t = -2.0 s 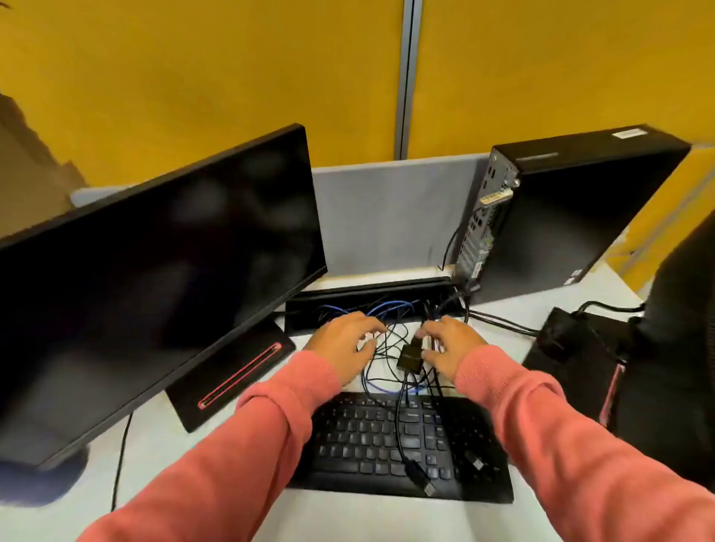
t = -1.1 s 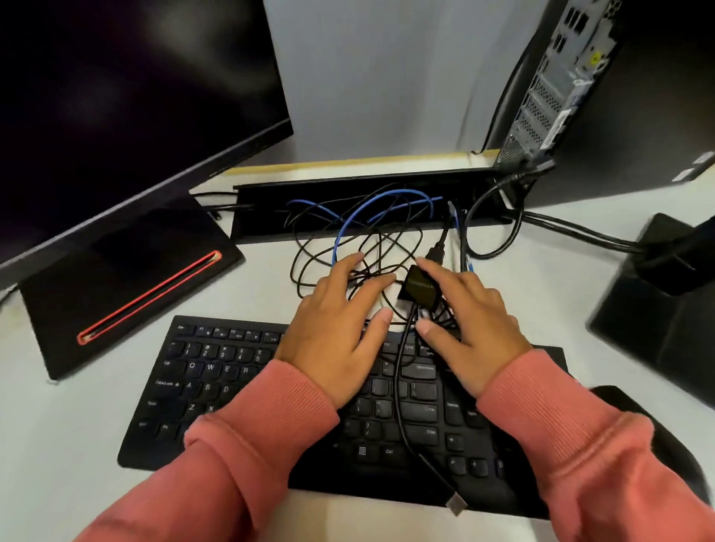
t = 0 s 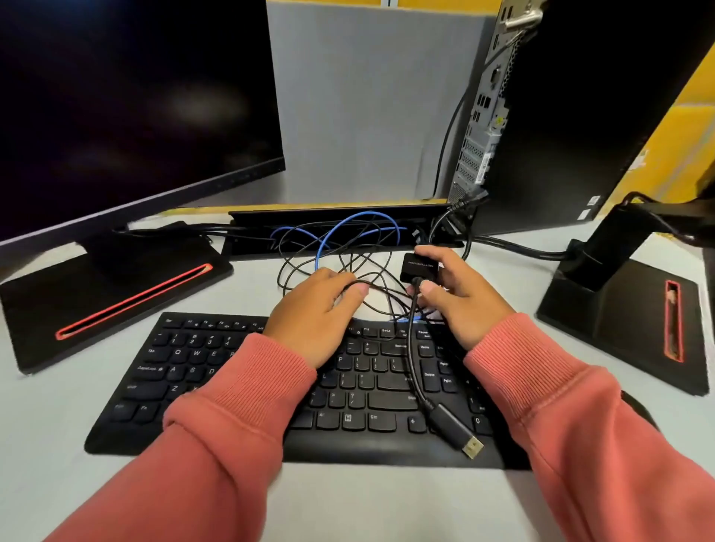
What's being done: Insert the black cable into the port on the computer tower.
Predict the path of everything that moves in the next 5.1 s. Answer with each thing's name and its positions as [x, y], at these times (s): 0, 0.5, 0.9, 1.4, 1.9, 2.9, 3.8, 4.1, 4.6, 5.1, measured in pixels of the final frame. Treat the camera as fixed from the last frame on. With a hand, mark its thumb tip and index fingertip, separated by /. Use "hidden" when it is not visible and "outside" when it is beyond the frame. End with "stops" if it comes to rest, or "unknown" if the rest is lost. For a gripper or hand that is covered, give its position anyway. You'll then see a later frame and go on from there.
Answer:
thick black power cable: [456, 210] [456, 210] [456, 210] [456, 210] [461, 227] [393, 241] [401, 225] [396, 227] [409, 221] [451, 179]
black video adapter with short cable: [419, 269] [441, 236] [388, 247] [334, 239] [380, 237] [346, 379] [346, 379] hidden hidden hidden
left hand: [359, 279]/[365, 291] [355, 280]/[367, 266] [400, 268]/[397, 230] [337, 244]/[348, 218] [367, 263]/[380, 247] [393, 242]/[402, 225] [391, 239]/[402, 209] [389, 236]/[394, 213] [407, 225]/[416, 207] [448, 176]/[455, 159]
right hand: [422, 287]/[411, 252] [430, 234]/[430, 216] [402, 261]/[388, 224] [447, 281]/[433, 250] [454, 251]/[455, 259] [421, 282]/[405, 264] [426, 280]/[408, 266] [492, 128]/[476, 111] outside outside

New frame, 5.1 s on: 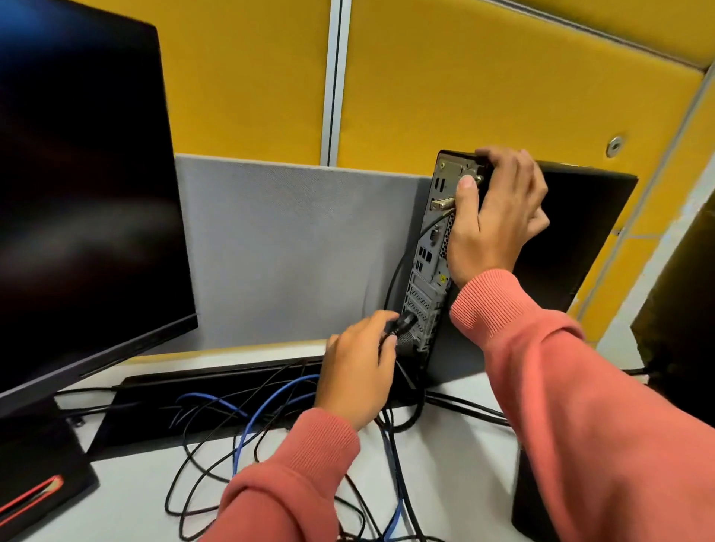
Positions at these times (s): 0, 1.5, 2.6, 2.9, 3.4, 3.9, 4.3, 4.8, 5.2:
thick black power cable: [398, 331] [405, 377] [405, 375] [405, 373] [405, 372] hidden hidden hidden hidden
left hand: [394, 335]/[401, 314] [400, 361]/[394, 365] [393, 352]/[381, 363] [391, 347]/[382, 361] [394, 352]/[385, 360] unknown

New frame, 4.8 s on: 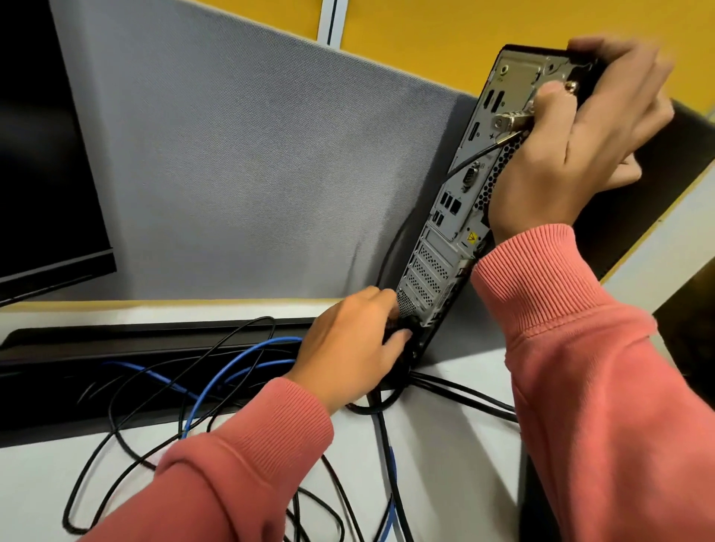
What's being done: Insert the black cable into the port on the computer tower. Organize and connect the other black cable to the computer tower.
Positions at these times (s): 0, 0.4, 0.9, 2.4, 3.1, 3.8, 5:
thick black power cable: hidden hidden [398, 340] [391, 373] stops
thin black USB keyboard cable: hidden hidden hidden outside outside [130, 515] outside

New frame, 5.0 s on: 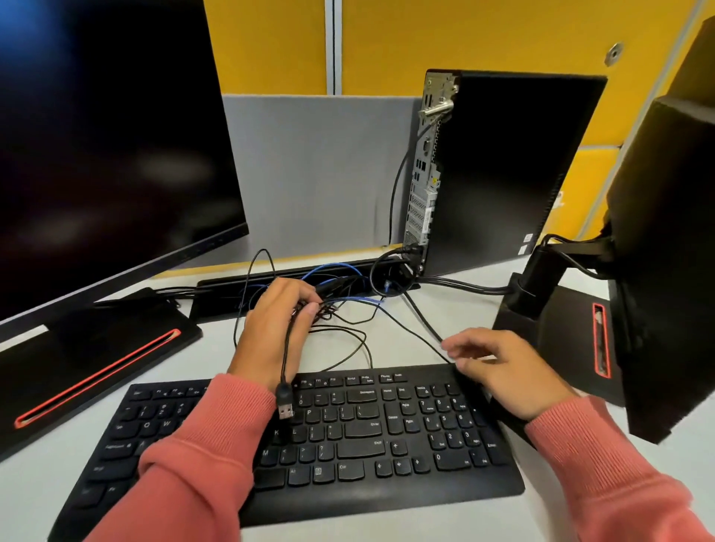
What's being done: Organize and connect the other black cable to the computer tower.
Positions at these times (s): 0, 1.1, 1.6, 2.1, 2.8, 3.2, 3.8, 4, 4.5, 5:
thin black USB mouse cable: [413, 332] [362, 329] [462, 278] [431, 262] [468, 296] [444, 332] [415, 355] [395, 328] [385, 234] [354, 237]
thin black USB keyboard cable: [288, 335] [253, 333] [232, 319] [366, 368] [310, 383] stops
left hand: [312, 307]/[320, 309] [292, 308]/[307, 308] [248, 313]/[280, 294] [393, 337]/[408, 296] [407, 364]/[411, 323] [375, 354]/[381, 348] [388, 354]/[379, 362] [380, 324]/[379, 332] [373, 239]/[374, 240] [316, 245]/[324, 265]
right hand: [455, 363]/[440, 352] [361, 329]/[365, 343] [486, 278]/[496, 297] [442, 257]/[452, 280] [482, 230]/[484, 250] [487, 238]/[489, 269] [439, 270]/[447, 251] [431, 290]/[424, 238] [394, 240]/[397, 268] [457, 233]/[449, 214]

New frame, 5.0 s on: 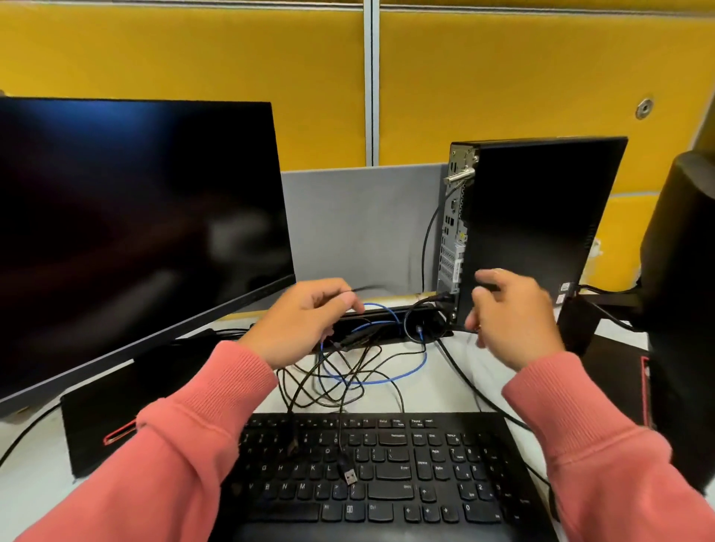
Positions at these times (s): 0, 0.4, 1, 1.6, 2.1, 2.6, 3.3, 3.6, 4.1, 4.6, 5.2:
thin black USB mouse cable: [385, 288] [401, 299] [395, 231] [405, 275] [403, 231] [433, 216] [444, 163] [450, 206] [434, 213] [427, 212] [430, 201]
left hand: [352, 295]/[358, 313] [394, 302]/[392, 318] [342, 247]/[349, 267] [367, 304]/[360, 324] [386, 230]/[389, 250] [374, 268]/[383, 270] [430, 169]/[444, 178] [427, 192]/[411, 224] [391, 305]/[387, 338] [413, 191]/[420, 223] [351, 251]/[335, 282]
right hand: [480, 286]/[472, 267] [402, 305]/[400, 311] [460, 301]/[483, 226] [448, 256]/[450, 279] [399, 287]/[385, 220] [515, 173]/[491, 204] [437, 216]/[427, 131] [450, 200]/[419, 184] [522, 176]/[501, 179] [480, 269]/[462, 243] [536, 192]/[503, 199]

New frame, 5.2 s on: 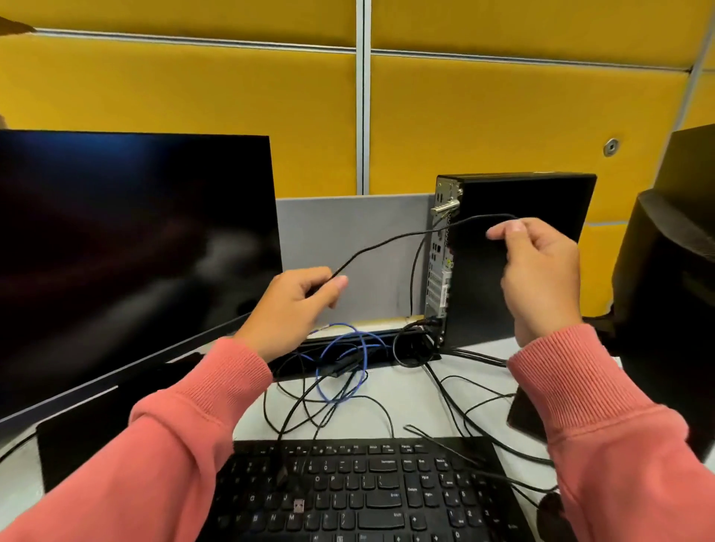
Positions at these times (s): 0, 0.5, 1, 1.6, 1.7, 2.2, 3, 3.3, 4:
thin black USB mouse cable: [419, 232] [379, 289] [402, 308] [396, 292] [388, 318] [407, 282] [404, 276] [396, 285] [419, 276]
left hand: [344, 277]/[327, 308] [310, 316]/[321, 337] [339, 337]/[358, 337] [336, 323]/[356, 323] [328, 318]/[342, 315] [390, 277]/[395, 262] [375, 239]/[382, 219] [396, 263]/[405, 249] [427, 266]/[409, 246]
right hand: [515, 226]/[485, 232] [434, 365]/[432, 367] [496, 420]/[482, 407] [500, 357]/[440, 301] [493, 340]/[445, 286] [419, 288]/[415, 305] [457, 306]/[443, 316] [480, 317]/[451, 303] [464, 179]/[455, 184]

